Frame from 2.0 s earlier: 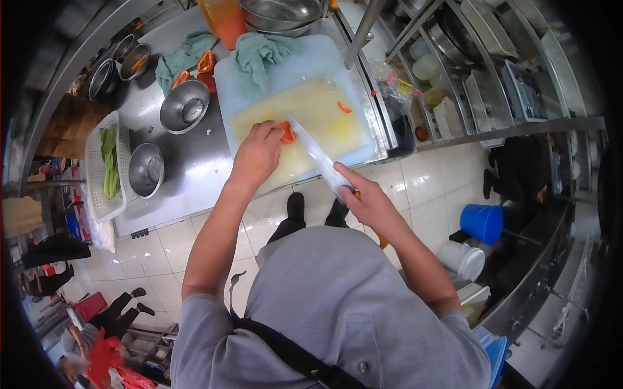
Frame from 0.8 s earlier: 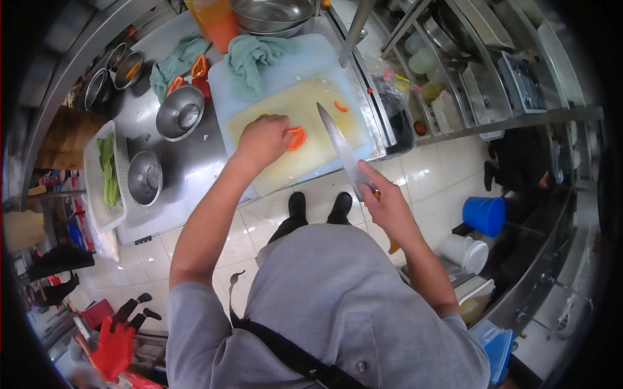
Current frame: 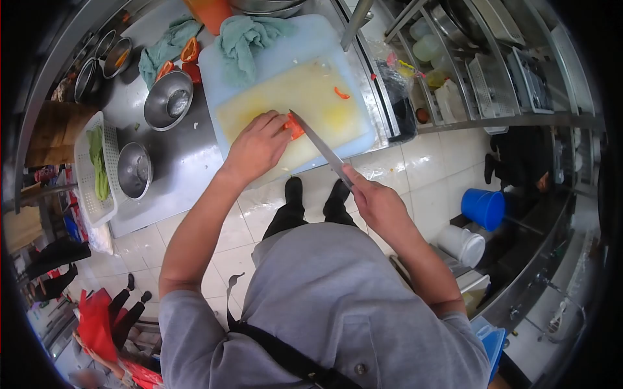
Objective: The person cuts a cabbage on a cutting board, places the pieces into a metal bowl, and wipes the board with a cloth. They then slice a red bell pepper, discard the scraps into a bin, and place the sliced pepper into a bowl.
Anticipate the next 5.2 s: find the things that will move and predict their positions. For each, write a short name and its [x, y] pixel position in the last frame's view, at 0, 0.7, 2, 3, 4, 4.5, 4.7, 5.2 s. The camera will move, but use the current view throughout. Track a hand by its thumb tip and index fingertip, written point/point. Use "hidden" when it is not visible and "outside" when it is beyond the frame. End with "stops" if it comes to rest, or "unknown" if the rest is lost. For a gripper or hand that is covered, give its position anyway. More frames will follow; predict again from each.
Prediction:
chef's knife with orange handle: [341, 169] [346, 170] [322, 179] [307, 166] [308, 170] [397, 150] [441, 144] [472, 156]
thin pepper trimming: hidden hidden hidden [282, 122] [275, 130] [383, 92] [441, 94] hidden
left hand: [283, 138]/[285, 128] [277, 148]/[288, 134] [280, 157]/[288, 132] [279, 162]/[286, 131] [259, 142]/[256, 116] [313, 102]/[318, 83] [416, 94]/[442, 85] [453, 115]/[475, 106]
right hand: [358, 194]/[349, 165] [358, 181]/[350, 158] [331, 193]/[330, 172] [315, 175]/[313, 154] [315, 177]/[307, 155] [400, 160]/[401, 133] [445, 153]/[450, 131] [475, 165]/[477, 145]

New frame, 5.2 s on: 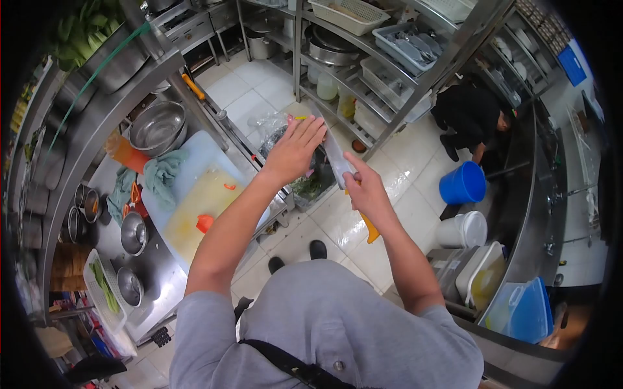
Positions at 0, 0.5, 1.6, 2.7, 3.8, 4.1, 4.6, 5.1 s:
chef's knife with orange handle: [343, 171] [340, 164] [301, 221] [272, 223] [252, 251] [251, 252] [246, 251] [241, 248]
left hand: [310, 149]/[323, 127] [313, 162]/[320, 143] [235, 182]/[234, 178] [202, 225]/[202, 219] [219, 255]/[211, 233] stops
right hand: [347, 177]/[346, 157] [345, 170]/[343, 151] [308, 230]/[305, 211] [282, 228]/[272, 213] [264, 258]/[259, 244] [263, 263]/[259, 248] [256, 259]/[253, 246] [251, 256]/[249, 243]

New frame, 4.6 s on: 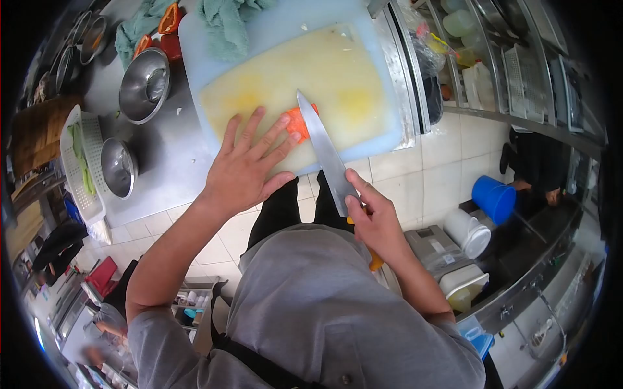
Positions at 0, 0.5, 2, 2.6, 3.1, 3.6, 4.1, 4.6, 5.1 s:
chef's knife with orange handle: [336, 178] [332, 172] [325, 165] [451, 142] [422, 164] [384, 170] [363, 179] [359, 182] [348, 179]
red bell pepper piece: [300, 123] [298, 123] [311, 117] [316, 127] [316, 127] [315, 132] [310, 122] stops
thin pepper trimming: hidden hidden [297, 120] [478, 90] hidden hidden hidden hidden hidden
left hand: [290, 175]/[294, 136] [291, 175]/[294, 135] [293, 169]/[301, 127] [455, 69]/[493, 76] [307, 105]/[320, 97] [305, 128]/[304, 111] [302, 126]/[296, 127] [295, 169]/[300, 133] [295, 173]/[306, 133]
right hand: [350, 201]/[349, 176] [346, 194]/[344, 168] [334, 176]/[326, 144] [455, 151]/[459, 121] [427, 173]/[427, 144] [394, 185]/[387, 153] [377, 196]/[371, 167] [375, 205]/[370, 180] [361, 207]/[360, 182]

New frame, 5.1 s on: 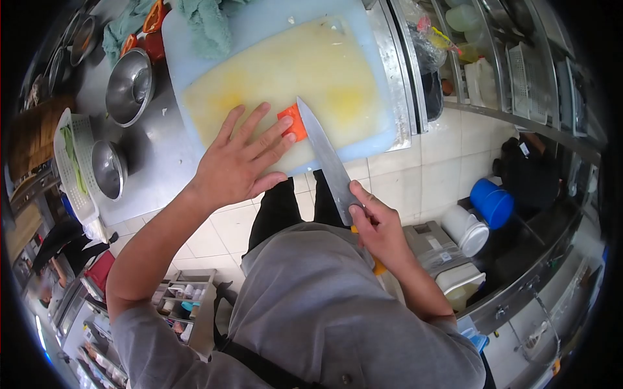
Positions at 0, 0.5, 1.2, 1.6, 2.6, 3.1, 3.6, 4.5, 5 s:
chef's knife with orange handle: [338, 182] [329, 170] [322, 166] [317, 161] [309, 165] [313, 172] [433, 168] [395, 181] [364, 178]
red bell pepper piece: [293, 123] [293, 123] [292, 125] [297, 124] [301, 120] [311, 116] [311, 116] [311, 116] [313, 102]
thin pepper trimming: hidden hidden hidden hidden [291, 129] [291, 137] [438, 108] hidden hidden
right hand: [351, 212]/[351, 184] [341, 195]/[341, 168] [335, 193]/[335, 166] [328, 182]/[327, 152] [320, 184]/[321, 154] [324, 184]/[318, 155] [439, 186]/[441, 149] [406, 201]/[405, 168] [377, 198]/[373, 167]

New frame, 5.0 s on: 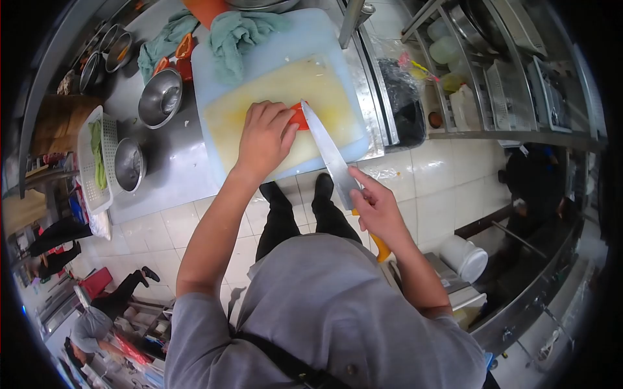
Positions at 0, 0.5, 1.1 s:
chef's knife with orange handle: [342, 178] [338, 175] [329, 164]
left hand: [292, 127]/[291, 116] [286, 149]/[290, 125] [281, 157]/[292, 125]
right hand: [353, 194]/[350, 170] [350, 191]/[348, 171] [341, 183]/[340, 164]

